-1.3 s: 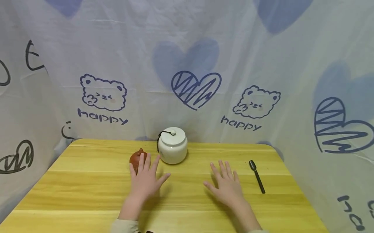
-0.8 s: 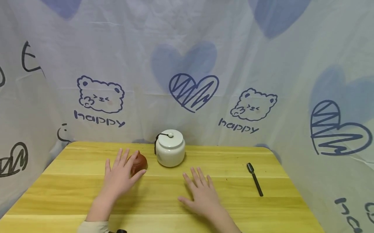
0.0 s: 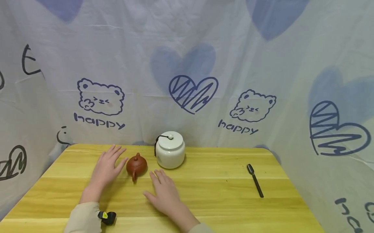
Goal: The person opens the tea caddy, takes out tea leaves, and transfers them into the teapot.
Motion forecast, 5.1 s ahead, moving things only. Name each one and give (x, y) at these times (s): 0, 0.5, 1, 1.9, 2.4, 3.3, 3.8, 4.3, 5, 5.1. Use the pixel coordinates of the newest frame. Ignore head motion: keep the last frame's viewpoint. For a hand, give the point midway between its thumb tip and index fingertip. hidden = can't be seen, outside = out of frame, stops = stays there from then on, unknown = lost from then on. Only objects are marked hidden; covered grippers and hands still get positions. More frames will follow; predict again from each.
red-brown clay teapot: (137, 167) (137, 167) (137, 167) (136, 168) (140, 171) (146, 174) (156, 175) (168, 178) (183, 181) (186, 182)
red-brown clay teapot lid: (136, 161) (136, 161) (136, 161) (136, 163) (139, 165) (147, 168) (156, 169) (169, 172) (184, 175) (187, 176)
left hand: (129, 152) (132, 153) (134, 156) (134, 159) (137, 162) (145, 166) (153, 169) (163, 172) (177, 175) (180, 175)
right hand: (148, 177) (139, 173) (136, 175) (141, 175) (146, 174) (159, 173) (170, 173) (181, 175) (196, 176) (198, 176)

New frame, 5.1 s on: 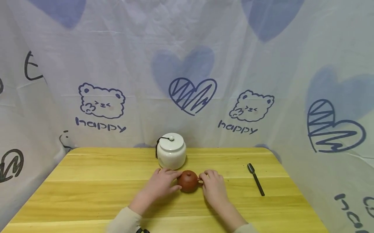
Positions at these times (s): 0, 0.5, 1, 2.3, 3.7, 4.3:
red-brown clay teapot: (188, 182) (199, 181) (205, 181) stops
red-brown clay teapot lid: (189, 176) (199, 176) (206, 175) (207, 176) (206, 175) (209, 172)
left hand: (181, 176) (191, 175) (198, 176) (202, 174) stops
right hand: (200, 176) (209, 176) (216, 175) (212, 163) (203, 170) (207, 166)

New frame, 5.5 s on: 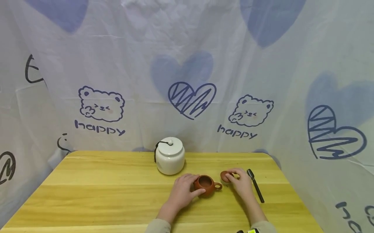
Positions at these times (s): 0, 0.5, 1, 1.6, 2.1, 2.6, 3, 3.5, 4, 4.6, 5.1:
left hand: (200, 179) (200, 179) (201, 178) (201, 179) (201, 178) (201, 179) (199, 177) (187, 166) (174, 157) (169, 144) (171, 144)
right hand: (223, 170) (223, 173) (224, 174) (226, 170) (226, 166) (222, 170) (218, 171) (214, 172) (205, 172) (193, 163) (183, 155)

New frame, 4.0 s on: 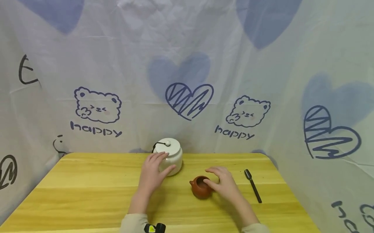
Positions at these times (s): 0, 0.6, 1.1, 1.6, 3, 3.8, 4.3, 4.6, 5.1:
white tea caddy lid with tassel: (168, 146) (168, 146) (168, 146) (168, 147) (168, 146) (167, 145) (161, 145) (154, 145) (140, 146)
left hand: (172, 158) (166, 145) (168, 145) (167, 145) (169, 146) (168, 145) (162, 145) (155, 145) (143, 146)
right hand: (203, 172) (191, 165) (181, 156) (176, 153) stops

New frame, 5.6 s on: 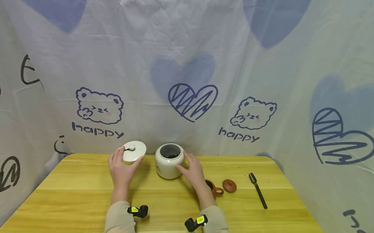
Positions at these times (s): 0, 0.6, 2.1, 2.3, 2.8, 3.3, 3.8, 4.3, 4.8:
white tea caddy lid with tassel: (133, 151) (132, 155) (135, 164) (136, 164) (137, 163) (136, 167) (136, 166) stops
left hand: (136, 151) (133, 154) (136, 160) (136, 161) (137, 163) (137, 165) (137, 164) (136, 162) (135, 152)

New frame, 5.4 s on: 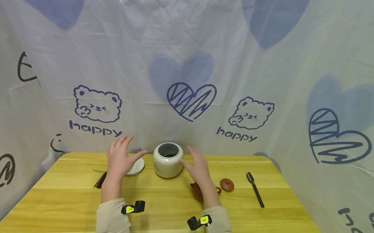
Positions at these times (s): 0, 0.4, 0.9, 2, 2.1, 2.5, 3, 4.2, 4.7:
left hand: (140, 143) (150, 141) (163, 143) (163, 149) stops
right hand: (183, 150) (194, 142) (217, 141) (256, 170) (257, 172) (259, 179) (254, 187) (258, 194) (259, 188)

